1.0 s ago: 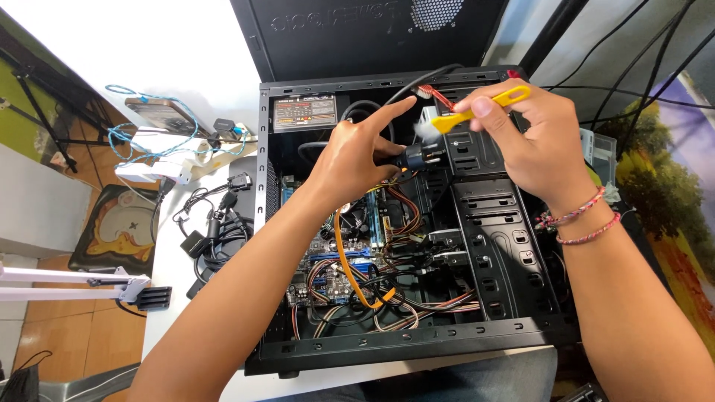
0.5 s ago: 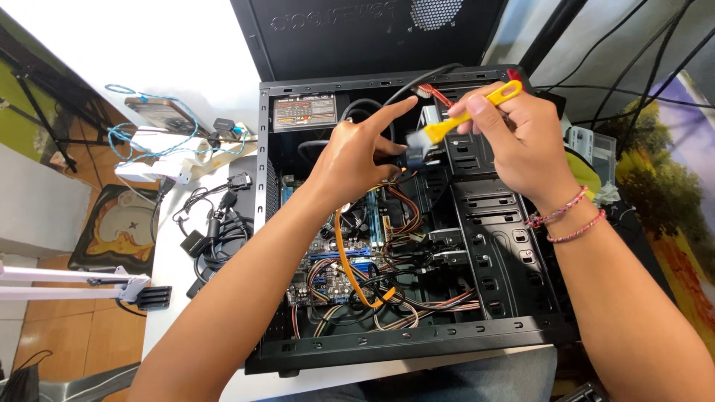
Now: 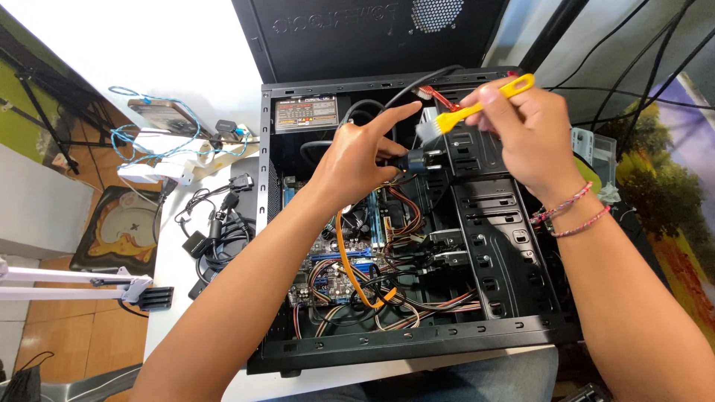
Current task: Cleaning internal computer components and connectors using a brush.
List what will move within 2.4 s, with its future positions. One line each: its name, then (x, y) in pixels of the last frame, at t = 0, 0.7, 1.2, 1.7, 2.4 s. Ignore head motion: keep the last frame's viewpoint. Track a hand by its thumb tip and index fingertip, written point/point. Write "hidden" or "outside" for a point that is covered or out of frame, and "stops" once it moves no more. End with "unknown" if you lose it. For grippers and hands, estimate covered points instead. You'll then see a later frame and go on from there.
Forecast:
black power plug with cord: (416, 161) (418, 158) (409, 140) (408, 132) (401, 118)
left hand: (393, 173)/(417, 102) (398, 171)/(417, 102) (400, 161)/(404, 95) (402, 156)/(401, 91) (399, 140)/(393, 85)
right hand: (487, 92)/(469, 105) (492, 93)/(474, 112) (499, 88)/(477, 106) (504, 84)/(483, 96) (486, 91)/(473, 100)

